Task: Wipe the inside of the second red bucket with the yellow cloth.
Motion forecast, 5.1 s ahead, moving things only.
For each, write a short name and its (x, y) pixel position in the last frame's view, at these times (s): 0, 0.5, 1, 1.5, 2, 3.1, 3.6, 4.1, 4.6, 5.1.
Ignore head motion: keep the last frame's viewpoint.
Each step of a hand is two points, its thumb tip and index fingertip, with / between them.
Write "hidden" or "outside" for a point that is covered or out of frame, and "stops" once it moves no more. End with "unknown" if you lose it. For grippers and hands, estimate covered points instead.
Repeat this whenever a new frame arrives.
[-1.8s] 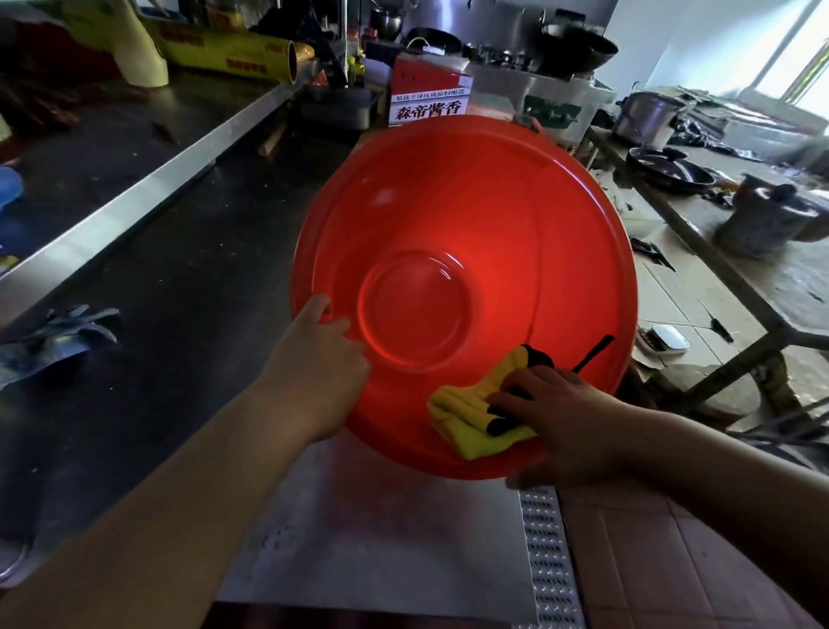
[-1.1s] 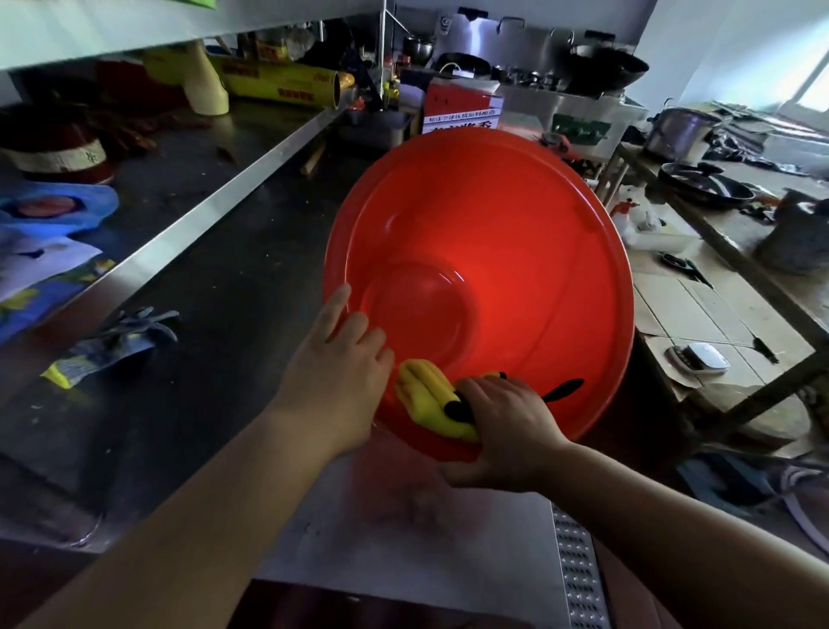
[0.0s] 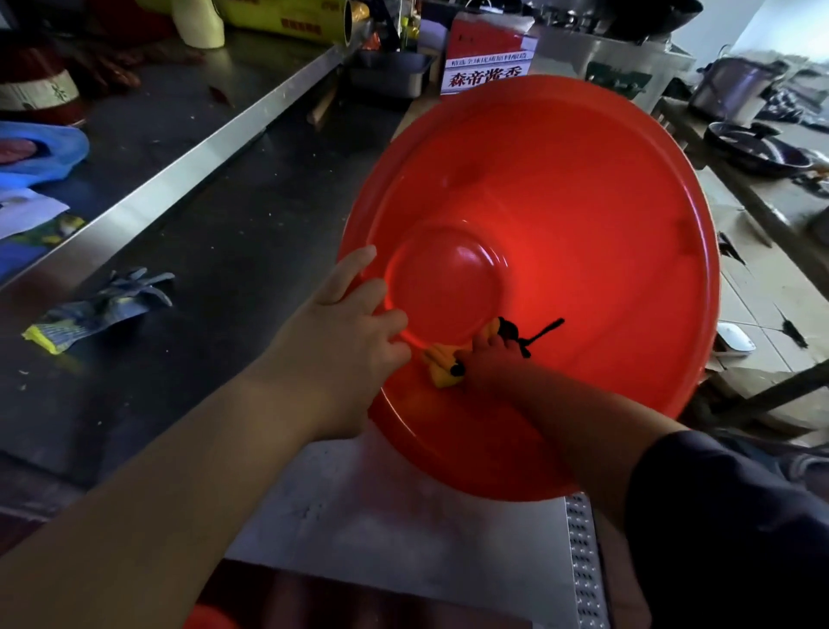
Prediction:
red plastic bucket: (525, 285) (527, 281) (527, 281) (499, 267) (496, 282) (517, 269) (538, 278) (545, 280) (541, 271) (526, 271)
yellow cloth with black trim: (457, 359) (516, 429) (455, 355) (505, 395) (492, 421) (479, 393) (460, 358) (521, 418) (460, 355) (524, 410)
left hand: (350, 402)/(372, 374) (399, 431)/(413, 335) (392, 453)/(367, 375) (410, 434)/(396, 340) (378, 424)/(376, 328) (381, 387)/(396, 347) (386, 351)/(391, 356) (377, 363)/(399, 356) (383, 352)/(396, 356) (354, 365)/(381, 348)
right hand: (472, 372)/(461, 355) (530, 470)/(504, 406) (467, 368)/(455, 347) (525, 434)/(501, 382) (533, 500)/(510, 416) (492, 408)/(480, 370) (477, 370)/(465, 358) (543, 424)/(511, 401) (479, 360)/(471, 352) (553, 498)/(520, 393)

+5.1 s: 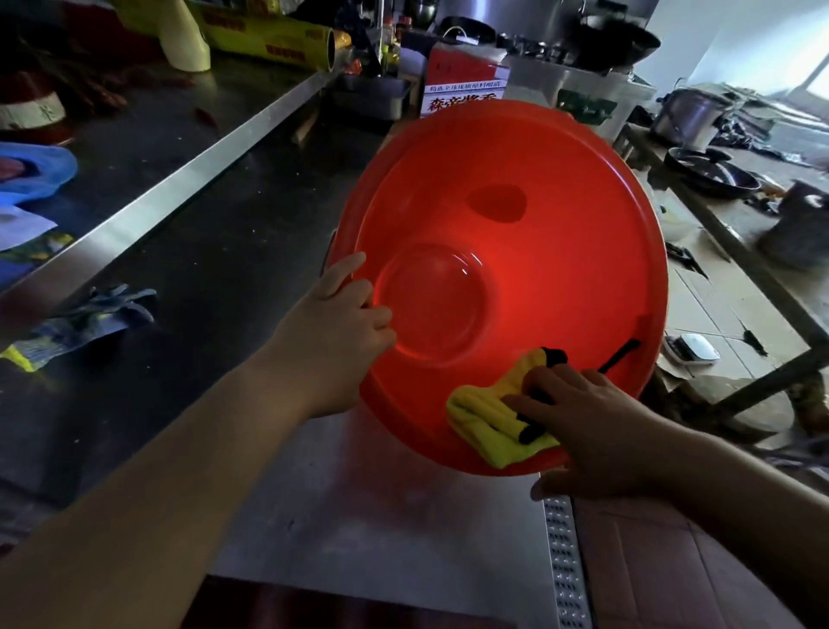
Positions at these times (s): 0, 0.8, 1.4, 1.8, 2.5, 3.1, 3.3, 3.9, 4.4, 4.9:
red plastic bucket: (499, 285) (488, 308) (493, 299) (508, 297) (521, 313) (486, 281) (489, 288) (460, 323) (464, 338) (479, 313)
yellow cloth with black trim: (500, 415) (428, 420) (447, 403) (427, 362) (439, 381) (467, 398) (468, 405) (460, 441) (432, 430) (449, 268)
left hand: (339, 376)/(364, 358) (329, 407)/(340, 392) (377, 400)/(390, 382) (381, 374)/(360, 400) (374, 382)/(359, 408) (383, 376)/(385, 363) (381, 380)/(383, 367) (357, 254)/(388, 182) (360, 226)/(394, 125) (362, 205)/(408, 120)
right hand: (527, 497)/(497, 400) (437, 457)/(440, 406) (462, 413)/(446, 383) (438, 375)/(423, 359) (460, 381)/(439, 371) (481, 418)/(455, 379) (464, 506)/(459, 397) (487, 545)/(467, 464) (449, 450)/(439, 406) (464, 301)/(461, 306)

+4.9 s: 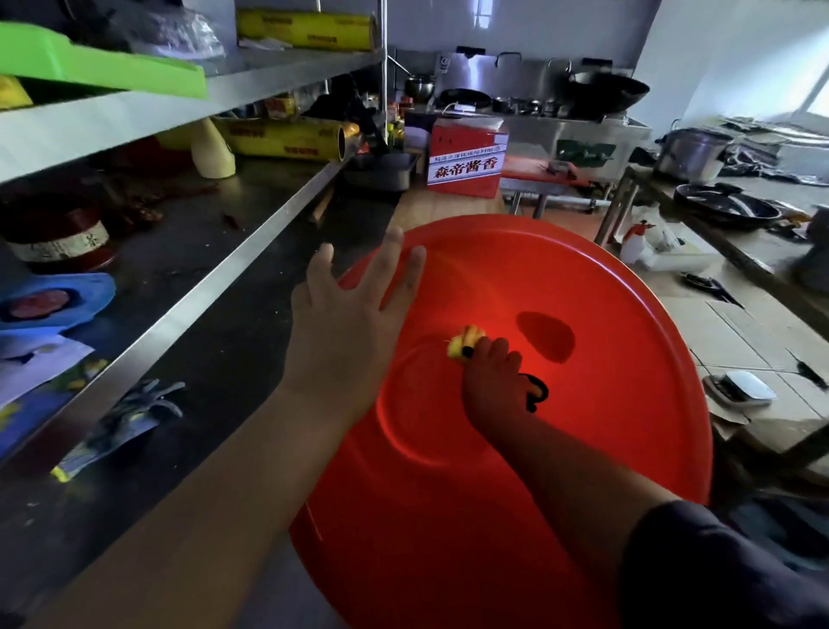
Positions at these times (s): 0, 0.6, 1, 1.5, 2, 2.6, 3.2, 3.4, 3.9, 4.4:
red plastic bucket: (505, 421) (501, 368) (498, 370) (487, 388) (492, 390) (496, 389) (496, 383) (494, 386) (480, 396) (391, 365)
yellow cloth with black trim: (469, 346) (412, 379) (417, 356) (453, 352) (439, 441) (407, 409) (424, 387) (416, 397) (412, 341) (427, 327)
left hand: (377, 319)/(416, 236) (350, 304)/(384, 233) (352, 308)/(388, 228) (349, 319)/(373, 237) (362, 313)/(390, 232) (356, 313)/(387, 232) (356, 320)/(385, 237) (351, 323)/(385, 238) (355, 326)/(355, 223) (300, 333)/(253, 261)
right hand: (487, 380)/(485, 383) (391, 412)/(373, 397) (406, 398)/(390, 385) (456, 363)/(444, 349) (432, 444)/(432, 417) (400, 451)/(382, 425) (413, 415)/(390, 388) (418, 430)/(400, 425) (430, 350)/(410, 331) (450, 355)/(424, 304)

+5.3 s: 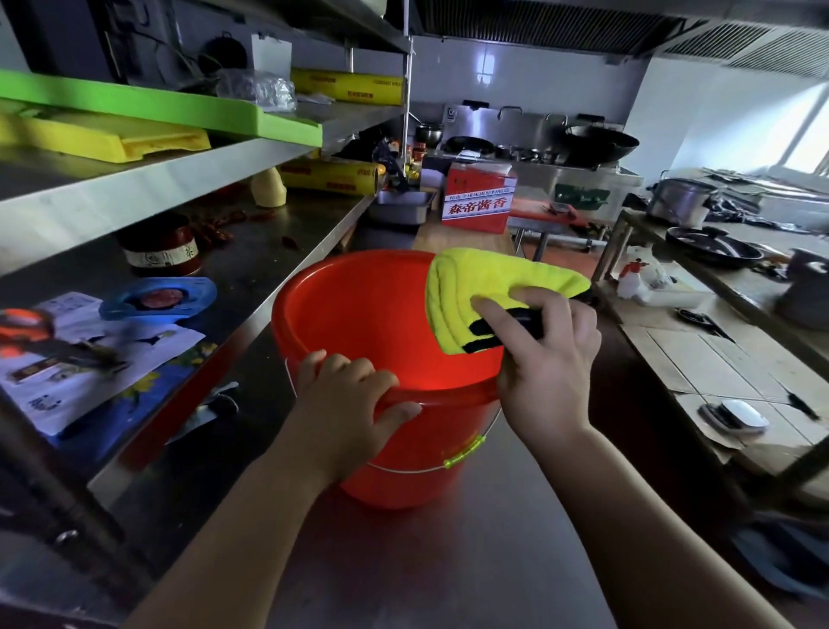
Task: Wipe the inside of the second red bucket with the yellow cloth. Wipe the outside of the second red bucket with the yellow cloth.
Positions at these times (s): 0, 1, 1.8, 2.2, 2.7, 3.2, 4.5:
red plastic bucket: (395, 370) (451, 389) (536, 423) (513, 446) (506, 436) (526, 422) (519, 415)
yellow cloth with black trim: (492, 296) (574, 425) (629, 330) (569, 355) (556, 348) (573, 335) (496, 335)
left hand: (419, 403)/(400, 383) (464, 417)/(440, 365) (509, 291)/(472, 293) (450, 343)/(405, 317) (458, 328)/(425, 332) (446, 301)/(435, 293) (450, 309)/(442, 299)
right hand: (526, 346)/(487, 294) (588, 446)/(592, 401) (628, 361)/(647, 319) (561, 394)/(570, 352) (544, 386)/(551, 349) (566, 370)/(573, 335) (473, 351)/(495, 294)

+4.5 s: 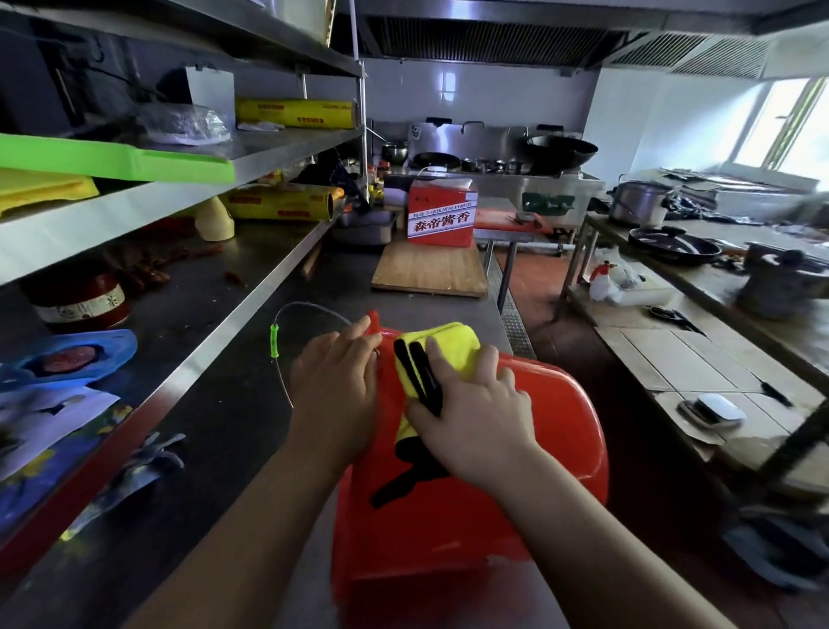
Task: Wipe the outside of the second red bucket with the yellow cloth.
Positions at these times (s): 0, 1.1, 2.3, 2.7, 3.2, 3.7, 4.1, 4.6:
red plastic bucket: (464, 460) (460, 451) (463, 432) (461, 443) (450, 424) stops
yellow cloth with black trim: (434, 374) (573, 389) (564, 377) (434, 354) (508, 357) (439, 347) (434, 369) (501, 366)
left hand: (379, 351)/(379, 336) (375, 352)/(376, 332) (393, 362)/(381, 321) (382, 330)/(374, 307) (367, 317)/(370, 306) (366, 316)/(371, 318) (366, 312)/(370, 310) (365, 311)/(365, 298)
right hand: (408, 394)/(431, 327) (549, 394)/(573, 360) (548, 384)/(568, 350) (419, 368)/(423, 315) (494, 363)/(506, 325) (412, 345)/(406, 323) (413, 383)/(407, 357) (480, 351)/(477, 332)

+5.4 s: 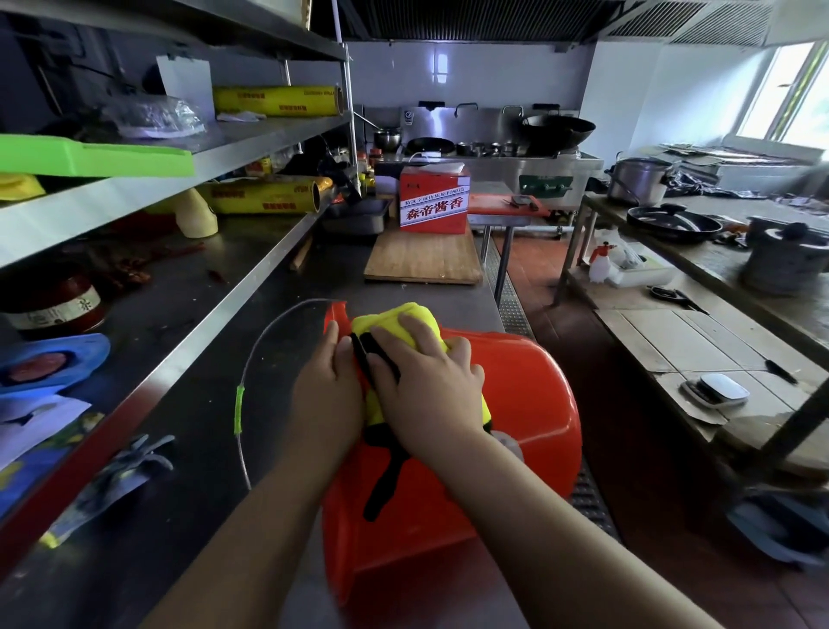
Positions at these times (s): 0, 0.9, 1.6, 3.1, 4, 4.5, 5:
red plastic bucket: (443, 444) (435, 435) (433, 430) (430, 468) (427, 458) (423, 453) (428, 447)
yellow cloth with black trim: (399, 355) (469, 355) (546, 367) (374, 356) (386, 364) (540, 382) (381, 383)
left hand: (343, 333)/(334, 308) (344, 316)/(338, 298) (342, 314)/(336, 297) (325, 354)/(330, 323) (331, 336)/(321, 311) (334, 339)/(323, 320) (324, 346)/(322, 326)
right hand: (372, 350)/(369, 325) (447, 339)/(449, 316) (534, 357)/(539, 337) (349, 351)/(345, 323) (356, 366)/(357, 329) (529, 378)/(537, 351) (350, 402)/(354, 351)

